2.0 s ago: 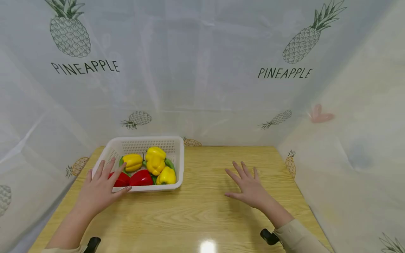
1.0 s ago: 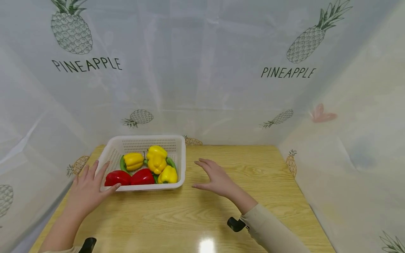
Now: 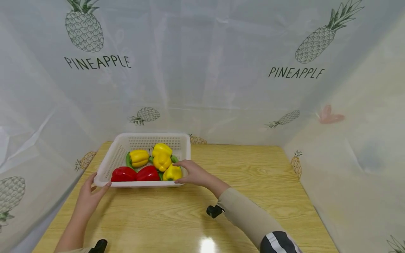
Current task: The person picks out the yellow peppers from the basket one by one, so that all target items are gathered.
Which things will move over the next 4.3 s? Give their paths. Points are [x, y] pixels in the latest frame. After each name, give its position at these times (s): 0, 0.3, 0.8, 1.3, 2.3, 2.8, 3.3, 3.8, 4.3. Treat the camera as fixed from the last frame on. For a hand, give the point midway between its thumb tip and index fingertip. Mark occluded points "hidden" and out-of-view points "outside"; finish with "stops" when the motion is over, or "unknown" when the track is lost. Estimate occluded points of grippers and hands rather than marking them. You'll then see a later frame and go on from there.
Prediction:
yellow bell pepper: [173, 174] [173, 174] [173, 174] [172, 173] [172, 172] [174, 170] [177, 163] [186, 159] [193, 155]
right hand: [173, 175] [173, 174] [172, 172] [171, 173] [170, 174] [169, 172] [171, 164] [180, 162] [189, 158]

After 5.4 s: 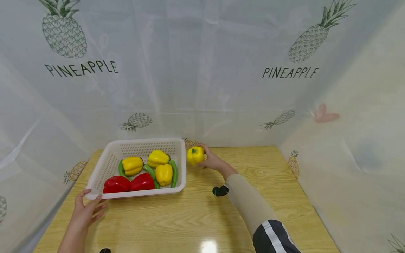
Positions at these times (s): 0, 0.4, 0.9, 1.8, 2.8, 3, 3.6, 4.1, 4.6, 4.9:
right hand: [197, 156] [198, 153] [199, 154] [195, 158] [196, 155] [196, 154] [178, 161] [169, 168] [164, 168] [162, 169]

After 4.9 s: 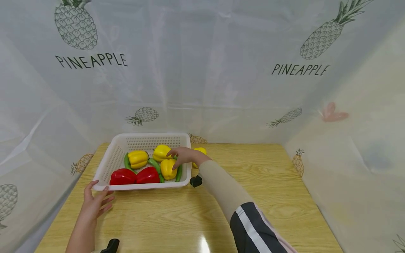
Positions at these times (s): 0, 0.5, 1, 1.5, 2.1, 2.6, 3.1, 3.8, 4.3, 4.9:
yellow bell pepper: [169, 169] [169, 169] [169, 173] [170, 174] [171, 174] [169, 172] [169, 162] [178, 149] [190, 149] [209, 153]
right hand: [168, 164] [168, 166] [169, 170] [171, 173] [173, 176] [171, 172] [168, 163] [176, 145] [189, 146] [207, 151]

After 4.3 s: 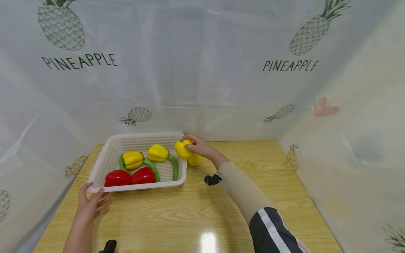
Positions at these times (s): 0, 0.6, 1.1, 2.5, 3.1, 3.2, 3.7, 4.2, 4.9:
yellow bell pepper: [184, 148] [203, 151] [211, 156] stops
right hand: [183, 145] [201, 149] [209, 155] [211, 158] [212, 158] [212, 158] [210, 153] [194, 151] [169, 157]

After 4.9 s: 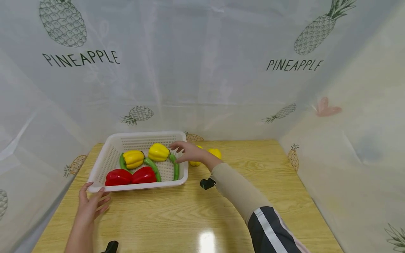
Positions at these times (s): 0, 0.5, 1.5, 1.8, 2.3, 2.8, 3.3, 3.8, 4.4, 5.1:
right hand: [171, 156] [165, 156] [159, 154] [157, 153] [155, 153] [155, 155] [157, 156] [156, 157] [154, 153] [158, 151]

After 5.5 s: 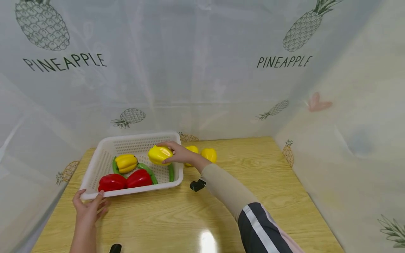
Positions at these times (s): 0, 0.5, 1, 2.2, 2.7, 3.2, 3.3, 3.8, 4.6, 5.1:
yellow bell pepper: [161, 155] [172, 154] [185, 154] [212, 157] [216, 159] [224, 159] [225, 160] [227, 162] [230, 162] [231, 161]
right hand: [158, 155] [171, 153] [185, 154] [214, 156] [219, 159] [227, 158] [228, 159] [231, 161] [233, 162] [235, 161]

